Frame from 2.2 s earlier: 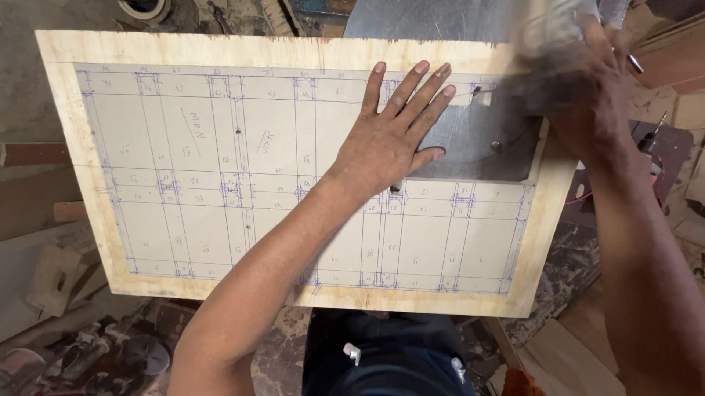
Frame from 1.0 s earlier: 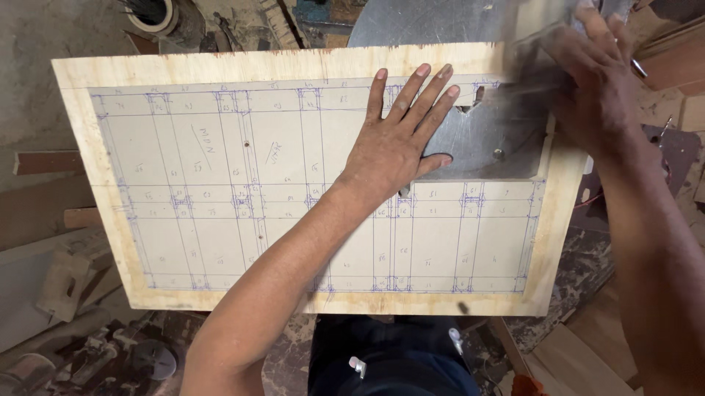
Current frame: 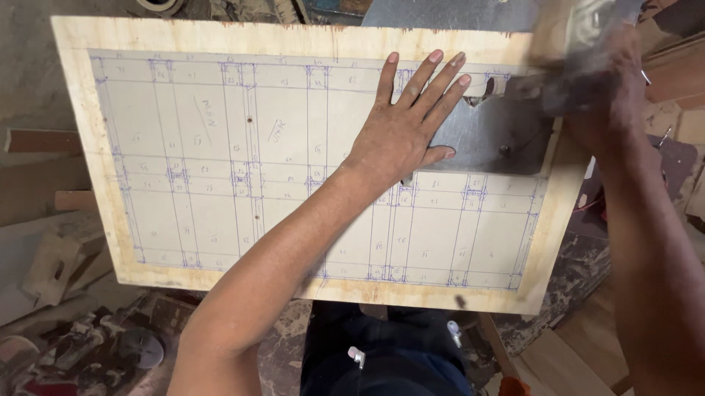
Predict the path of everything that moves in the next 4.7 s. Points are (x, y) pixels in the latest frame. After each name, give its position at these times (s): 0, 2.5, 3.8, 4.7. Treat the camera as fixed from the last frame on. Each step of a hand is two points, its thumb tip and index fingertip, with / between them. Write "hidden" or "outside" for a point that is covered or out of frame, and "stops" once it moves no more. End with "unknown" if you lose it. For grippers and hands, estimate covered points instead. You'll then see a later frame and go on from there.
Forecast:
plywood board with paper template: (319, 165) hidden (540, 76) (551, 61)
left hand: (455, 158)/(467, 82) (359, 255)/(333, 222) (293, 156)/(297, 140) (283, 137)/(294, 127)

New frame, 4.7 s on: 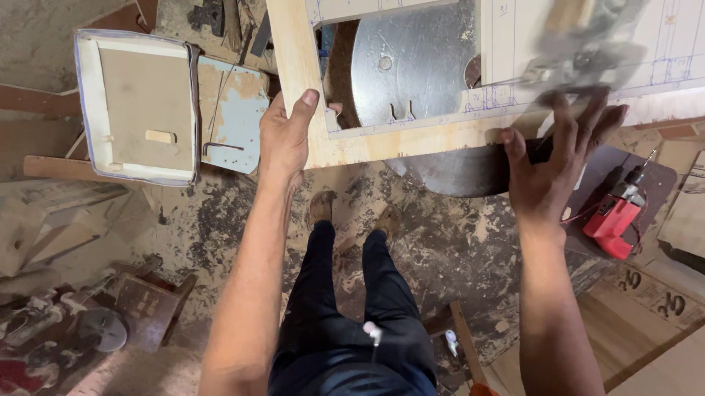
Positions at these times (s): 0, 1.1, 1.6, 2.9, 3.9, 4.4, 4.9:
plywood board with paper template: (562, 38) (542, 35) (579, 39) (589, 38) (554, 24) (493, 11) (477, 4)
left hand: (312, 92)/(320, 90) (322, 100)/(323, 95) (329, 31)/(333, 30) (340, 7)/(343, 5) (320, 63)/(327, 58) (323, 109)/(330, 106) (329, 122)/(336, 120)
right hand: (510, 139)/(552, 102) (520, 124)/(559, 90) (522, 124)/(561, 103) (518, 125)/(558, 114) (539, 118)/(572, 93) (472, 131)/(535, 109) (466, 131)/(534, 102)

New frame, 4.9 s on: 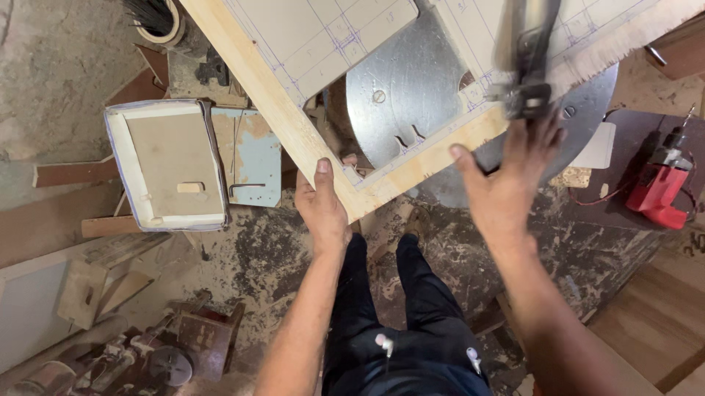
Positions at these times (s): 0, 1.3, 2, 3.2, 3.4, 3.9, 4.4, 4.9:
plywood board with paper template: (441, 22) (368, 52) (358, 50) (306, 106) (320, 126) (322, 132) (321, 128) (328, 141)
left hand: (322, 161)/(329, 156) (240, 166)/(231, 155) (249, 187)/(249, 187) (286, 240)/(291, 242) (322, 276)/(310, 297) (441, 104)/(450, 60) (444, 97)/(453, 54) (443, 100)/(440, 63)
right hand: (457, 143)/(522, 100) (496, 142)/(517, 105) (501, 131)/(506, 113) (516, 109)/(517, 103) (509, 102)/(507, 98) (512, 85)/(510, 69) (495, 78)/(502, 74) (500, 68)/(506, 60)

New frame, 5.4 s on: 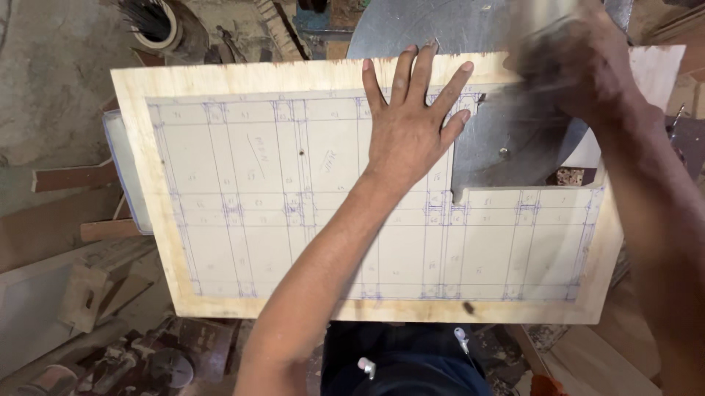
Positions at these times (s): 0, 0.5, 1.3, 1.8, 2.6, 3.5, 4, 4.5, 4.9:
plywood board with paper template: (369, 192) (374, 191) (374, 193) (355, 189) (328, 159) (331, 158) (366, 134) (429, 122) (426, 112)
left hand: (467, 116)/(468, 67) (467, 110)/(467, 62) (469, 109)/(469, 60) (469, 117)/(478, 69) (465, 141)/(492, 102) (458, 157)/(477, 121) (232, 249)/(231, 242) (229, 206)/(199, 211) (260, 168)/(269, 144)
right hand: (529, 60)/(532, 68) (508, 70)/(520, 44) (533, 51)/(549, 51) (539, 69)/(555, 61) (541, 128)/(556, 110) (543, 111)/(564, 82) (530, 64)/(534, 54) (530, 52)/(537, 38) outside

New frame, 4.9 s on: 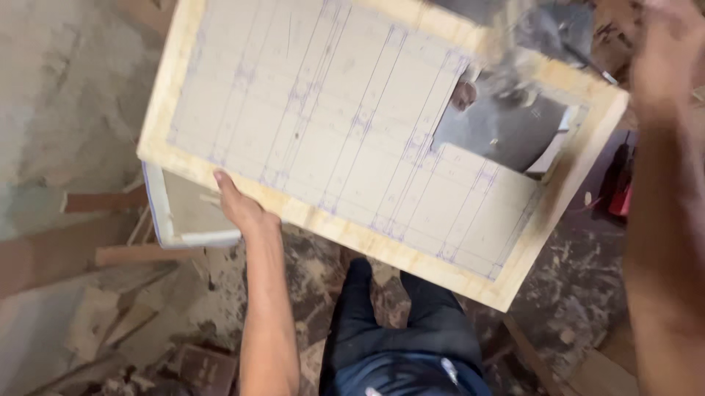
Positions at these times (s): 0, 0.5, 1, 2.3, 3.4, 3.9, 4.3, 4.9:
plywood board with paper template: (369, 130) (368, 111) (394, 84) (355, 65) (355, 65) (375, 77) (397, 90) (328, 175)
wooden scroll saw arm with metal blade clamp: (509, 33) (509, 33) (509, 33) outside outside stops
left hand: (217, 171)/(232, 155) (238, 183)/(246, 168) (244, 168)/(219, 179) (468, 62)/(472, 46) (467, 69)/(467, 66) (464, 75)/(459, 48) outside (185, 79)/(158, 113)
right hand: (610, 15)/(599, 20) (579, 22)/(577, 24) (585, 32)/outside outside (475, 8)/outside outside (575, 134)/(554, 145) (508, 92)/(461, 102)

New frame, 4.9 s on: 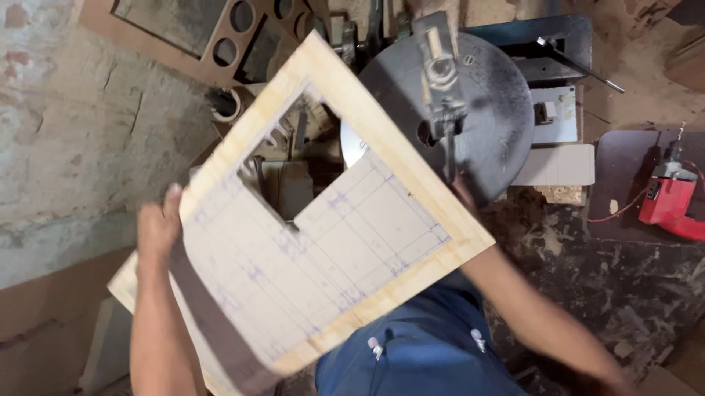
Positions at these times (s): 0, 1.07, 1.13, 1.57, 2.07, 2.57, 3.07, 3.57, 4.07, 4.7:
plywood board with paper template: (303, 247) (326, 220) (322, 218) (309, 223) (287, 221) stops
wooden scroll saw arm with metal blade clamp: (438, 61) (438, 61) (438, 61) (438, 61) (438, 61) (459, 55) (443, 66) (439, 75) (440, 73) (419, 80)
left hand: (179, 184)/(167, 207) (198, 163)/(191, 190) (199, 165)/(193, 193) (215, 170)/(207, 195) (363, 161)/(355, 133) (456, 157)/(441, 118) (463, 158)/(445, 118) (461, 155)/(456, 134) (459, 154)/(454, 129) (462, 148)/(467, 132)
right hand: (439, 177)/(404, 184) (411, 203)/(406, 184) (420, 201)/(414, 179) (466, 185)/(463, 172) (459, 178)/(453, 162) (471, 77)/(475, 44) (421, 92)/(418, 67) (418, 89)/(415, 70) (419, 81)/(422, 73) (465, 140)/(455, 93)

